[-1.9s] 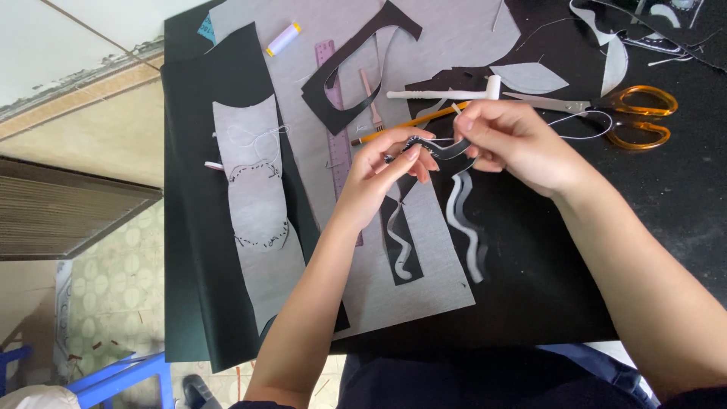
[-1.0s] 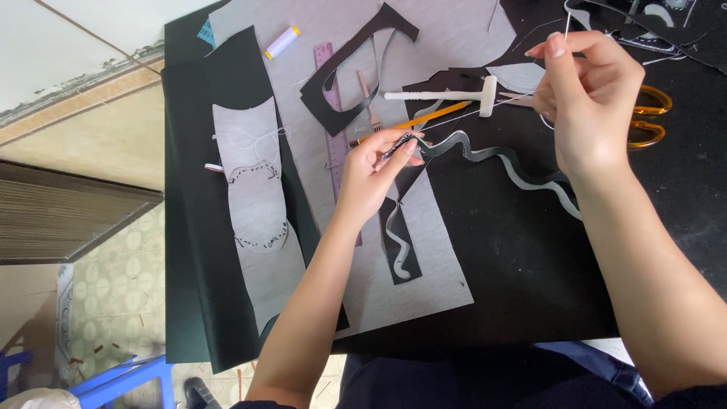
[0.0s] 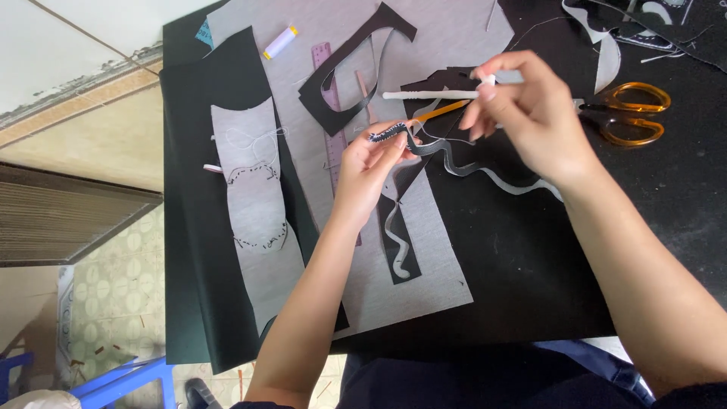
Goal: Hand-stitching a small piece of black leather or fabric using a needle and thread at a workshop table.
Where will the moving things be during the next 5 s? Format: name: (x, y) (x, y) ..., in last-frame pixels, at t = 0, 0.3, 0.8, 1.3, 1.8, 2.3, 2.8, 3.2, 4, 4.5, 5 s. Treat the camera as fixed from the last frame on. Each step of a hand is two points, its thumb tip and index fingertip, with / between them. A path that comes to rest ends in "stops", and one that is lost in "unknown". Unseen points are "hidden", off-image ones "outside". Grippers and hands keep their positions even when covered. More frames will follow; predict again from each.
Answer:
wavy black and grey leather strip: (463, 169) (458, 166) (425, 148) (421, 152) (436, 152) (449, 161) (450, 161) (464, 167) (497, 182) (474, 175) (452, 162)
sewing needle with white thread: (488, 81) (437, 122) (428, 144) (432, 149) (434, 135) (444, 118) (441, 120) (464, 92) (501, 58) (645, 8) (522, 85)
left hand: (405, 142)/(409, 123) (406, 139)/(408, 120) (414, 142)/(415, 126) (412, 142)/(427, 140) (424, 159)/(429, 143) (428, 162)/(429, 152) (418, 150)/(421, 143) (421, 152)/(425, 132) (441, 184)/(447, 171) (401, 155)/(396, 104) (424, 164)/(412, 98)
right hand: (482, 89)/(480, 79) (446, 126)/(442, 125) (434, 148)/(433, 141) (433, 154)/(432, 146) (447, 141)/(444, 141) (455, 123)/(458, 122) (455, 127)/(456, 122) (474, 97)/(465, 108) (507, 65)/(503, 80) (664, 2)/(650, 15) (545, 44)/(539, 51)

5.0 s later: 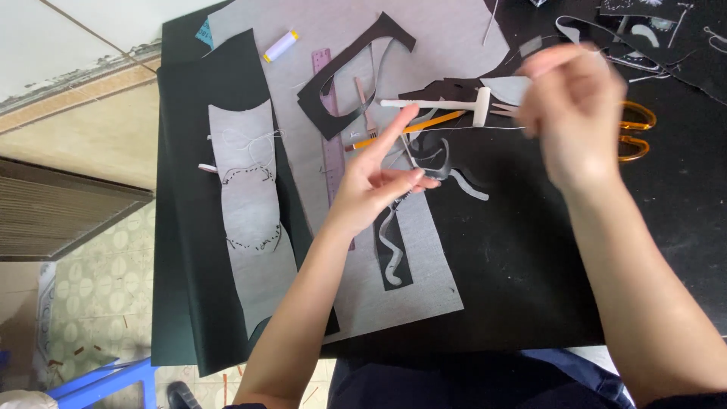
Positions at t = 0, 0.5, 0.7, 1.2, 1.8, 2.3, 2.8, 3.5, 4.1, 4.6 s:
wavy black and grey leather strip: (448, 170) (441, 172) (440, 172) (446, 164) (446, 145) (446, 176) (442, 176) (418, 154) (424, 154) (427, 154)
sewing needle with white thread: (516, 99) (427, 150) (438, 134) (452, 132) (464, 121) (444, 151) (430, 152) (417, 155) (426, 150) (430, 151)
left hand: (420, 172)/(411, 107) (414, 173)/(394, 100) (415, 170)/(389, 99) (414, 167)/(388, 101) (409, 171)/(390, 109) (414, 172)/(396, 105) (412, 169)/(394, 106) (404, 156)/(372, 99) (392, 144)/(370, 104) (381, 138)/(383, 154)
right hand: (539, 61)/(534, 68) (441, 153)/(439, 157) (450, 140)/(454, 142) (460, 135)/(469, 145) (472, 125)/(476, 129) (452, 153)/(464, 161) (439, 158)/(442, 154) (431, 167)/(426, 163) (439, 158)/(436, 152) (440, 156)/(436, 153)

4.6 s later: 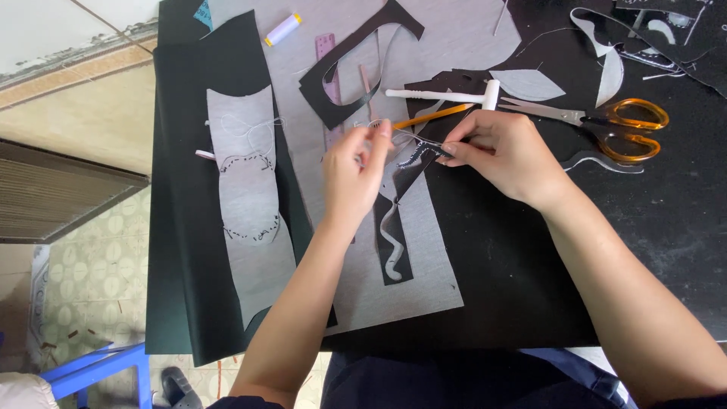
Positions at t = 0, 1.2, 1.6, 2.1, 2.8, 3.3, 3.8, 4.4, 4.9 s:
wavy black and grey leather strip: (434, 147) (463, 131) (458, 143) (459, 148) (467, 152) (462, 156) (451, 149) (439, 150) (427, 143)
sewing needle with white thread: (437, 144) (473, 114) (467, 115) (472, 118) (471, 114) (480, 104) (454, 124) (452, 146) (433, 164)
left hand: (387, 128)/(388, 145) (412, 145)/(409, 128) (411, 142)/(408, 130) (409, 147)/(408, 139) (416, 151)/(419, 138) (427, 159)/(431, 148) (416, 150)/(419, 142) (417, 141)/(418, 127) (417, 147)/(420, 123)
right hand: (447, 149)/(443, 146) (485, 117)/(486, 115) (482, 125)/(477, 119) (493, 125)/(495, 118) (488, 122)/(485, 115) (493, 111)/(501, 106) (465, 114)/(472, 126) (458, 121)/(462, 140) (434, 155)/(438, 157)

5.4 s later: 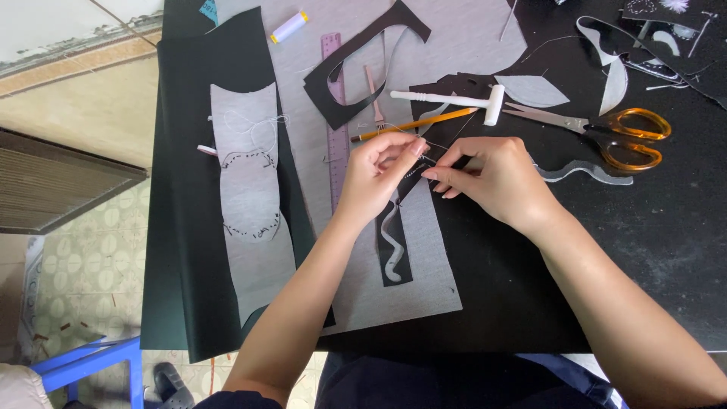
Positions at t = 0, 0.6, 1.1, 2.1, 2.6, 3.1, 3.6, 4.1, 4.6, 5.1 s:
wavy black and grey leather strip: (427, 162) (427, 159) (445, 154) (431, 138) (435, 138) (435, 145) stops
sewing needle with white thread: (421, 178) (424, 175) (445, 139) (439, 143) (446, 135) (439, 141) (435, 146) stops
left hand: (424, 147)/(424, 138) (418, 144)/(418, 141) (420, 155)/(422, 142) (418, 145)/(418, 131) (420, 145)/(418, 129) (423, 148)/(424, 133) (424, 155)/(421, 115) (425, 159)/(393, 91) (426, 159)/(371, 87) (426, 157)/(370, 88)
right hand: (434, 174)/(437, 174) (436, 171)/(441, 172) (448, 138)/(450, 138) (452, 145)/(450, 135) (458, 135)/(458, 130) (448, 150)/(448, 146) (446, 154)/(446, 149) stops

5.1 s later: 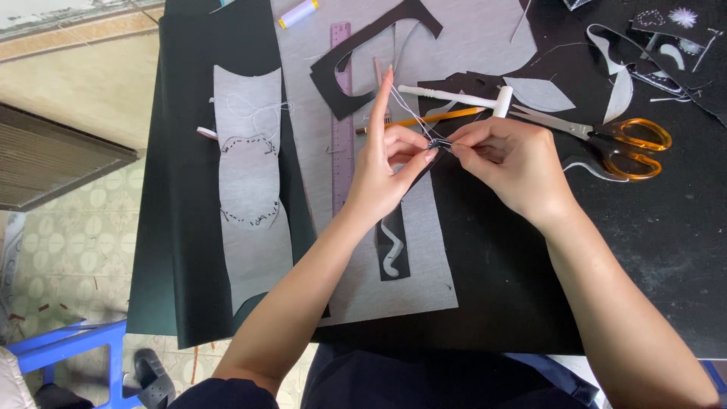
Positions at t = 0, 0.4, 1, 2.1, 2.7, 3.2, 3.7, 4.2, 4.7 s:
wavy black and grey leather strip: (441, 143) (440, 140) (441, 135) (436, 130) (438, 133) (440, 133) (443, 134) (431, 132) (439, 132)
left hand: (435, 153)/(385, 78) (429, 149)/(389, 85) (427, 144)/(372, 85) (426, 138)/(370, 92) (424, 137)/(374, 105) (428, 144)/(395, 146) (429, 149)/(407, 167) (409, 135)/(379, 150) (425, 141)/(399, 154)
right hand: (456, 151)/(456, 150) (457, 150)/(452, 146) (456, 144)/(453, 144) (439, 139)/(447, 130) (451, 133)/(449, 132) (458, 139)/(453, 138) (457, 139)/(452, 139) (445, 137)/(443, 133) (455, 139)/(451, 135)

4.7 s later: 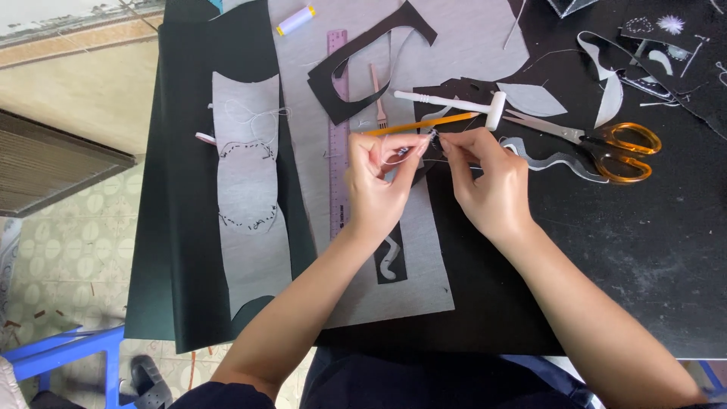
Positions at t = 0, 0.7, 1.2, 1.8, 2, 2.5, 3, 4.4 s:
wavy black and grey leather strip: (434, 136) (426, 140) (434, 171) (422, 193) (419, 185) (419, 183) (426, 176) (428, 175)
sewing needle with white thread: (438, 136) (435, 142) (448, 160) (424, 167) (421, 168) (423, 170) (430, 162) (430, 158)
left hand: (420, 145)/(394, 158) (399, 125)/(356, 117) (372, 118)/(345, 90) (406, 138)/(384, 91) (413, 142)/(390, 90) (410, 147)/(388, 85) (416, 148)/(394, 92) (412, 143)/(417, 145)
right hand: (449, 144)/(446, 140) (443, 156)/(444, 142) (454, 149)/(453, 160) (435, 164)/(430, 148) (422, 168)/(419, 154) (426, 170)/(419, 165) (438, 162)/(429, 157) (437, 156)/(431, 157)

